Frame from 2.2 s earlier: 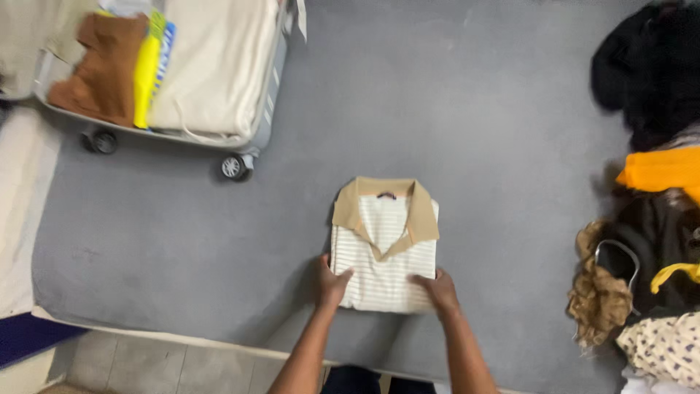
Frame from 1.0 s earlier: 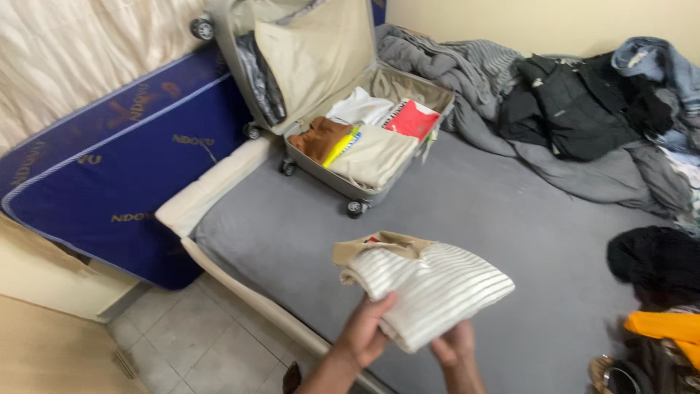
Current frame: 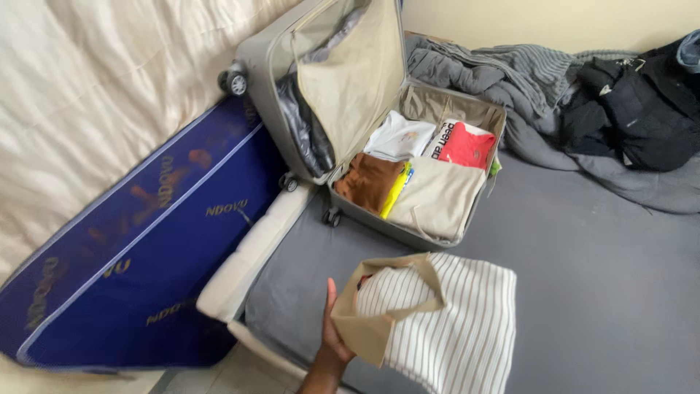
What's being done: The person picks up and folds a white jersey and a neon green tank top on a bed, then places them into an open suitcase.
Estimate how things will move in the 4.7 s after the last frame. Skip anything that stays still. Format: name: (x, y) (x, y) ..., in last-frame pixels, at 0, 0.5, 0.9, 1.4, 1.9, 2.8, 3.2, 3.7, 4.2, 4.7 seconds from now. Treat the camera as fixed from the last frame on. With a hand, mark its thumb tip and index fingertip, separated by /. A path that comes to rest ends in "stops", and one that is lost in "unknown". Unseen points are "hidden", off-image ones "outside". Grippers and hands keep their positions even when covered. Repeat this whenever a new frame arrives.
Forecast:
striped polo shirt with tan collar: (437, 323) (397, 230) (423, 157) (416, 151) (414, 150) (441, 130) stops
left hand: (331, 283)/(370, 276) (344, 212)/(357, 210) (390, 151)/(391, 156) (384, 153)/(378, 146) (408, 153)/(402, 142) (386, 186)/(386, 185) (391, 239)/(396, 236) outside outside outside
right hand: (455, 317)/(436, 314) (462, 237)/(453, 242) (442, 158)/(456, 151) (432, 162)/(439, 151) (413, 147)/(421, 134) (453, 220)/(470, 206) (450, 296)/(467, 284) outside outside outside

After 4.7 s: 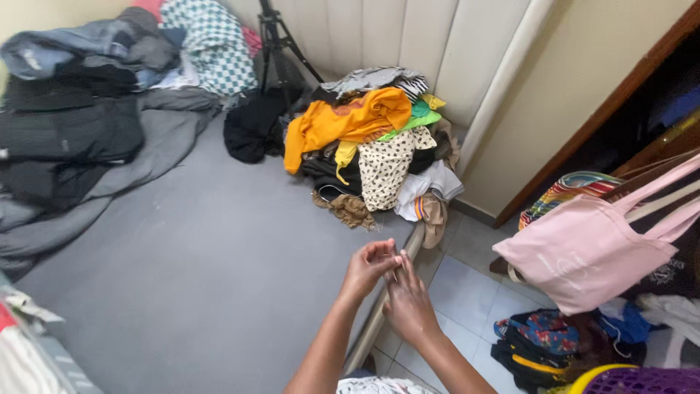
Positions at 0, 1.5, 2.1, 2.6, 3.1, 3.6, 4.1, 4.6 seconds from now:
white jersey with blue and orange trim: (411, 201) (422, 170) (343, 217) (259, 240) (244, 222) (250, 258) (287, 228) (292, 234)
left hand: (398, 260)/(392, 245) (381, 191)/(381, 194) (337, 224)/(333, 217) (152, 273)/(151, 261) (205, 206)/(197, 182) (172, 268)/(87, 269) (236, 247)/(229, 246) (250, 214)/(264, 201)
right hand: (389, 303)/(391, 262) (419, 161)/(419, 167) (355, 166)/(345, 177) (314, 112)/(329, 115) (267, 265)/(253, 235) (296, 210)/(289, 215) (283, 166)/(271, 175) (291, 217)/(265, 191)

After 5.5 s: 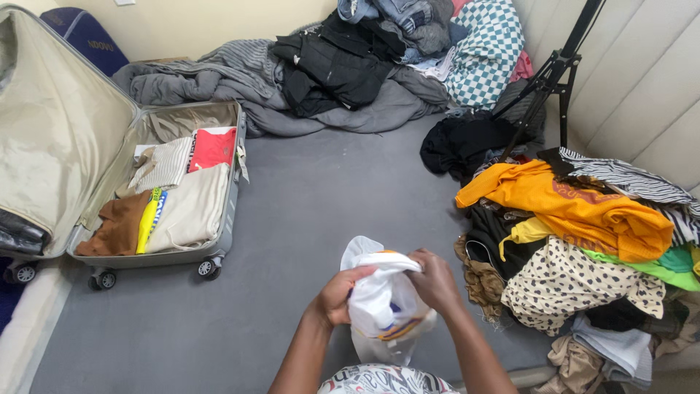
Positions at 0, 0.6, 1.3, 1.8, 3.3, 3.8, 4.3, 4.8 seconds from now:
white jersey with blue and orange trim: (385, 301) (384, 294) (387, 278) (360, 272) (377, 283) (390, 271) (385, 277) (403, 298)
left hand: (371, 268)/(391, 266) (356, 256)/(387, 255) (318, 269)/(312, 267) (348, 257)/(373, 246) (348, 241)/(379, 243) (341, 267)/(345, 253) (364, 232)/(392, 247) (408, 304)/(427, 290)
right hand: (404, 265)/(401, 258) (420, 247)/(406, 259) (574, 215)/(550, 209) (381, 279)/(383, 247) (409, 248)/(417, 233) (472, 205)/(465, 205) (440, 244)/(442, 233) (402, 295)/(401, 294)

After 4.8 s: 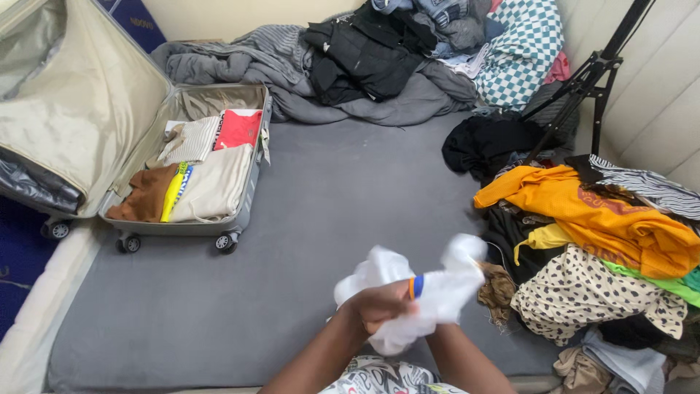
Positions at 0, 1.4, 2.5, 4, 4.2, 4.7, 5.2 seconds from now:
white jersey with blue and orange trim: (416, 301) (405, 284) (377, 270) (400, 273) (401, 274) (398, 274) (392, 300)
left hand: (422, 308)/(443, 296) (381, 223)/(400, 232) (308, 234)/(320, 217) (296, 213)/(301, 208) (290, 215)/(293, 222) (336, 218)/(345, 220) (404, 274)/(416, 240)
right hand: (414, 297)/(413, 296) (422, 264)/(443, 211) (483, 260)/(472, 256) (564, 259)/(563, 260) (565, 258)/(564, 259) (520, 259)/(551, 250) (420, 258)/(410, 262)

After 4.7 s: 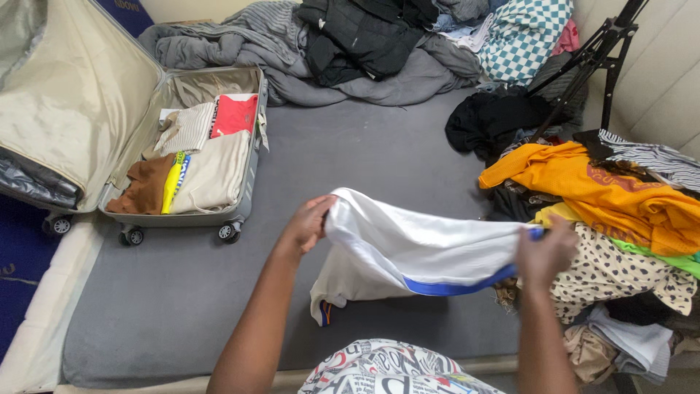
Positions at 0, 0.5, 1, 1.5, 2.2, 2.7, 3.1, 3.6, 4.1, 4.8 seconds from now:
white jersey with blue and orange trim: (399, 250) (394, 275) (408, 265) (410, 238) (430, 190) (407, 215) (382, 279) (396, 280) (360, 265) (358, 271)
left hand: (333, 197)/(343, 198) (404, 251)/(415, 215) (360, 254)/(370, 250) (279, 212)/(281, 202) (200, 128)/(204, 116) (177, 131)/(193, 122) (35, 173)/(87, 156) (263, 159)/(263, 159) (262, 322)/(235, 339) (241, 343)/(237, 349)
right hand: (522, 229)/(553, 218) (419, 234)/(410, 238) (460, 224)/(446, 226) (531, 195)/(530, 178) (612, 135)/(611, 136) (619, 157)/(619, 156) (609, 163)/(601, 156) (478, 173)/(482, 174) (455, 324)/(469, 335) (478, 325)/(486, 318)

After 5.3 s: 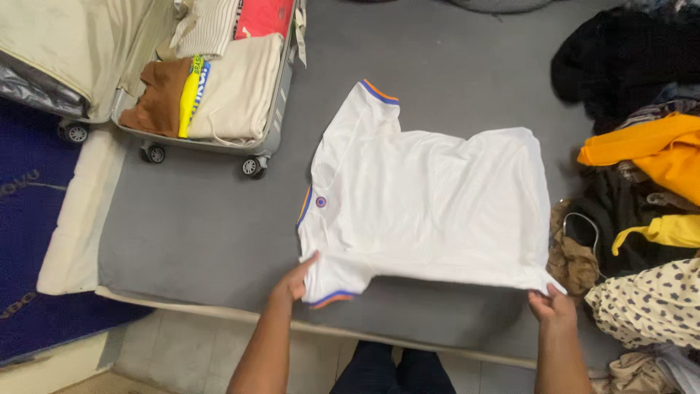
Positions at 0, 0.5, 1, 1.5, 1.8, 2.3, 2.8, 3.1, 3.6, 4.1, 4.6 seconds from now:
white jersey with blue and orange trim: (429, 208) (447, 76) (403, 172) (407, 217) (407, 223) (399, 210) (400, 212) (397, 206) (404, 207) (401, 204) (402, 215)
left hand: (318, 253)/(331, 261) (218, 15)/(239, 9) (275, 258)/(273, 261) (316, 330)/(305, 328) (284, 327)/(283, 333) (284, 265)/(271, 258) (273, 206)/(259, 208) (274, 236)/(251, 229) (306, 129)/(284, 116) (341, 138)/(328, 117) (307, 305)/(281, 307)
right hand: (549, 275)/(543, 267) outside (548, 262)/(560, 247) (512, 302)/(510, 299) (520, 315)/(526, 311) (520, 281)/(541, 272) (501, 178)/(520, 169) (503, 172)/(512, 173) (486, 131)/(484, 117) (463, 163)/(477, 144) (475, 329)/(503, 314)

